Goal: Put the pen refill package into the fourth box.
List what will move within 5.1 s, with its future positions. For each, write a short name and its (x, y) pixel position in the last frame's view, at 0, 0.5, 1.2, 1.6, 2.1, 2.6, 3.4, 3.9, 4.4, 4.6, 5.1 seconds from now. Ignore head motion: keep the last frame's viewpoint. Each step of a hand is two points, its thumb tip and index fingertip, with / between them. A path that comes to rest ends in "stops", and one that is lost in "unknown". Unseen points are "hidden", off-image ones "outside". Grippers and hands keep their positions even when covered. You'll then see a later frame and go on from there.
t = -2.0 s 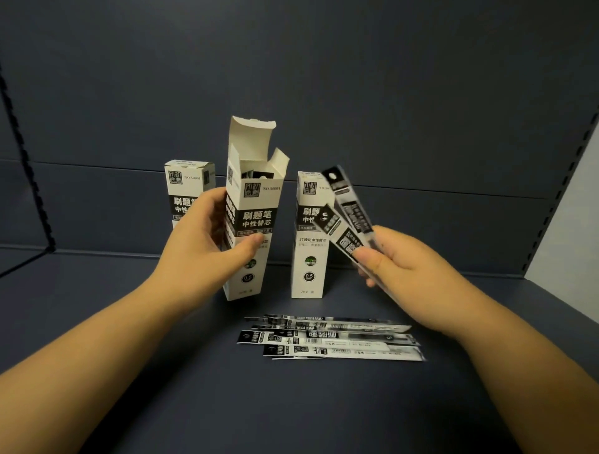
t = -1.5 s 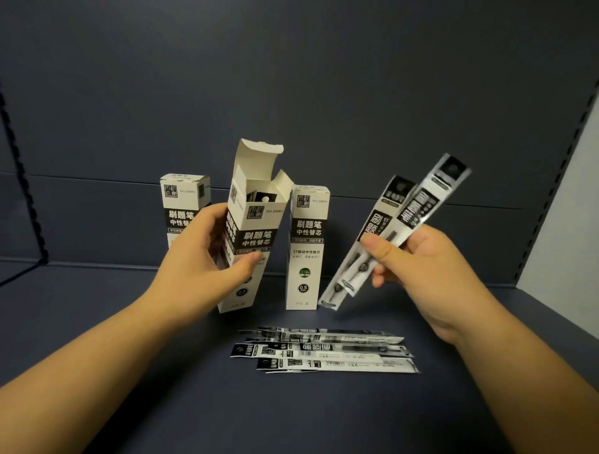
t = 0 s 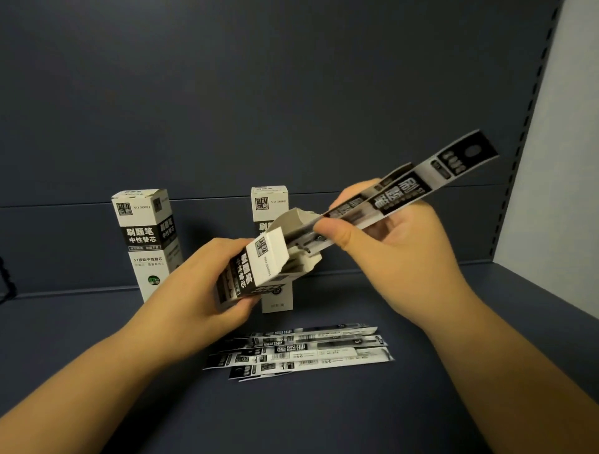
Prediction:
white and black pen refill box: (259, 265) (267, 265) (264, 260) (261, 257) (245, 258) (235, 256) (224, 253) (218, 249) (218, 251) (216, 249) (228, 253)
bunch of pen refill packets: (388, 198) (361, 207) (321, 232) (297, 244) hidden hidden hidden hidden hidden hidden hidden
bunch of pen refill packets: (298, 351) (298, 351) (298, 351) (298, 351) (298, 351) (298, 341) (307, 320) (311, 310) (314, 306) (309, 290) (347, 240)
left hand: (258, 303)/(265, 243) (265, 304)/(273, 244) (266, 298)/(267, 238) (265, 296)/(263, 236) (259, 289)/(242, 229) (238, 285)/(223, 225) (229, 280)/(214, 225) (227, 274)/(207, 221) (229, 274)/(210, 221) (229, 273)/(209, 219) (239, 280)/(223, 224)
right hand: (318, 221)/(327, 219) (303, 235)/(305, 219) (312, 232)/(323, 199) (309, 242)/(310, 232) (315, 240)/(310, 235) (312, 349)/(300, 341) (309, 328)/(326, 337) (314, 324)/(319, 330) (316, 314)/(334, 326) (319, 310)/(324, 318) (320, 264)/(319, 269)

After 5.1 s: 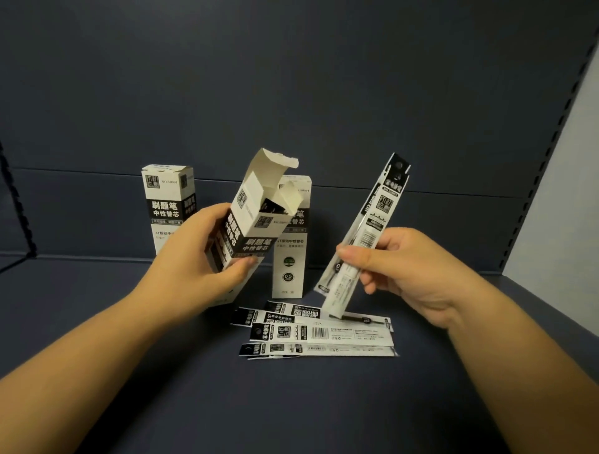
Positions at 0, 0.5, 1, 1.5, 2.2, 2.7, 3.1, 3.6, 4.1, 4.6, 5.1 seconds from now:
white and black pen refill box: (250, 234) (263, 239) (280, 250) (286, 254) (292, 248) (290, 245) (291, 247) (274, 242) (253, 234) stops
bunch of pen refill packets: (367, 234) (398, 201) (413, 201) (385, 211) (380, 221) (359, 224) hidden hidden hidden hidden hidden
bunch of pen refill packets: hidden hidden hidden hidden hidden hidden hidden hidden (312, 321) (316, 318) (331, 311)
left hand: (257, 261)/(248, 206) (263, 276)/(266, 217) (274, 289)/(287, 230) (281, 295)/(296, 233) (284, 288)/(298, 228) (287, 287)/(295, 223) (287, 288)/(296, 223) (282, 271)/(270, 210) (260, 257)/(247, 206) stops
right hand: (339, 254)/(336, 260) (365, 208)/(351, 214) (346, 219)/(344, 215) (325, 228)/(315, 230) (324, 237)/(307, 252) (347, 208)/(347, 204) (336, 227)/(331, 226) (327, 256)/(321, 240) (335, 332)/(310, 319) (326, 330)/(315, 315) (321, 316)/(334, 328)

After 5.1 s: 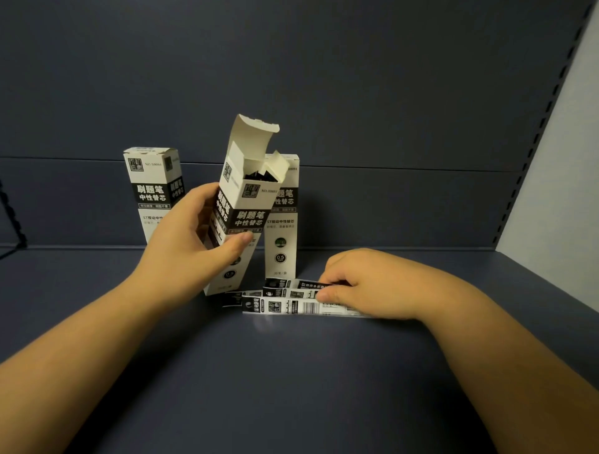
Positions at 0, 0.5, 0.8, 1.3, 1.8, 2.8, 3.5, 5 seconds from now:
white and black pen refill box: (242, 215) (242, 215) (240, 215) (241, 215) (246, 217) (272, 229) (282, 231) (241, 207)
bunch of pen refill packets: (323, 289) (323, 283) (330, 261) (354, 216) (357, 207) (397, 169) hidden hidden
bunch of pen refill packets: hidden hidden (312, 313) (312, 313) (312, 313) (312, 313) (312, 313) (319, 268)
left hand: (248, 239)/(234, 185) (248, 240)/(234, 186) (248, 239)/(235, 186) (249, 239)/(235, 187) (252, 244)/(241, 188) (267, 266)/(273, 204) (277, 271)/(286, 210) (249, 234)/(235, 178)
right hand: (312, 294)/(326, 305) (313, 288)/(328, 294) (322, 261)/(337, 275) (343, 208)/(331, 208) (354, 191)/(349, 196) (372, 169)/(373, 165) (321, 211)/(314, 197) (322, 271)/(309, 273)

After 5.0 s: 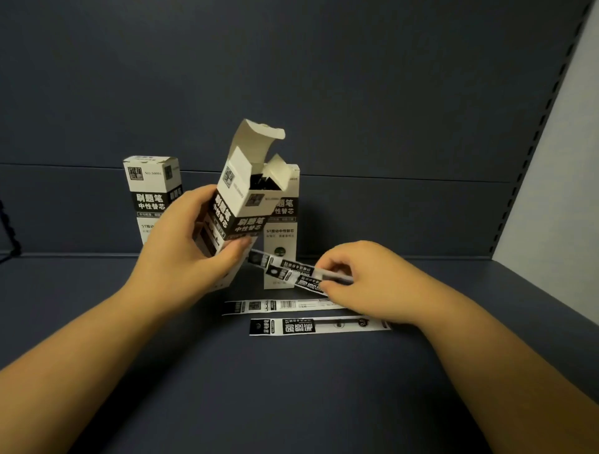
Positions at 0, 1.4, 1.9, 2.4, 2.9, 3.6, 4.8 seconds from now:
white and black pen refill box: (241, 217) (238, 219) (244, 221) (262, 232) (279, 245) stops
bunch of pen refill packets: (318, 278) (364, 211) (386, 188) (419, 166) (418, 175) (361, 202) hidden
left hand: (249, 244)/(236, 189) (249, 249)/(236, 191) (252, 258)/(247, 198) (259, 273)/(268, 214) (266, 283)/(287, 223) (278, 282)/(291, 220) (278, 278)/(284, 218)
right hand: (321, 281)/(309, 283) (347, 216)/(334, 218) (376, 185)/(365, 186) (390, 167)/(378, 156) (359, 195)/(349, 182) (323, 225)/(326, 221) (328, 229)/(311, 218)

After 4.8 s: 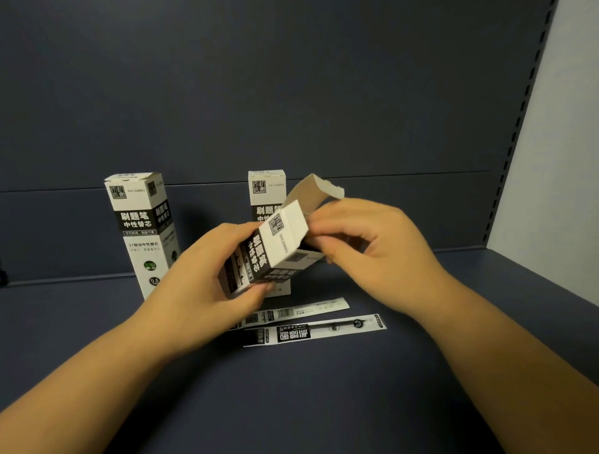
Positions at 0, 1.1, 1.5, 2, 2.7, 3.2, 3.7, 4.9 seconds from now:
white and black pen refill box: (270, 249) (248, 244) (243, 239) (225, 237) (233, 239) (235, 238) (253, 244) (271, 253)
bunch of pen refill packets: (309, 328) (309, 314) (305, 326) (308, 252) (347, 213) (374, 178) (396, 164) (368, 174)
left hand: (271, 287)/(273, 226) (253, 272)/(245, 213) (248, 268)/(236, 207) (244, 259)/(227, 206) (248, 268)/(233, 210) (249, 276)/(242, 215) (258, 284)/(259, 221) (270, 293)/(273, 229)
right hand: (317, 233)/(300, 223) (324, 318)/(296, 315) (328, 328)/(319, 327) (315, 284)/(308, 281) (336, 218)/(326, 220) (354, 186)/(341, 190) (364, 177)/(357, 173) (323, 208)/(320, 211)

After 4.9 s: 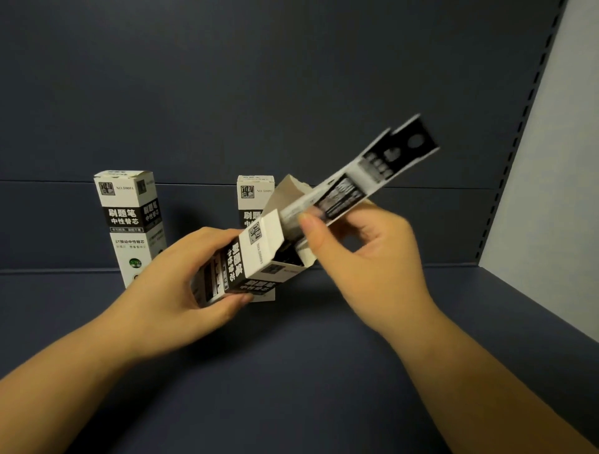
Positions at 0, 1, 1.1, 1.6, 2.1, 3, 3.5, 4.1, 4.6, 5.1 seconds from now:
white and black pen refill box: (251, 259) (254, 254) (252, 251) (254, 259) (254, 260) (251, 262) (251, 292) (244, 286) (245, 265) (265, 261)
bunch of pen refill packets: (348, 187) (312, 232) (296, 225) hidden hidden hidden hidden hidden hidden hidden
left hand: (247, 300)/(255, 235) (248, 298)/(255, 230) (247, 296)/(253, 228) (250, 301)/(259, 235) (253, 302)/(259, 235) (252, 289)/(241, 194) (251, 266)/(253, 204) (249, 272)/(234, 192) (253, 255)/(227, 165) (271, 288)/(245, 209)
right hand: (303, 218)/(298, 222) (291, 231)/(280, 222) (298, 221)/(290, 210) (291, 238)/(289, 238) (292, 236)/(275, 229) (291, 229)/(305, 184) (286, 220)/(273, 199) (276, 227)/(275, 184) (273, 229)/(283, 193) (279, 245)/(297, 192)

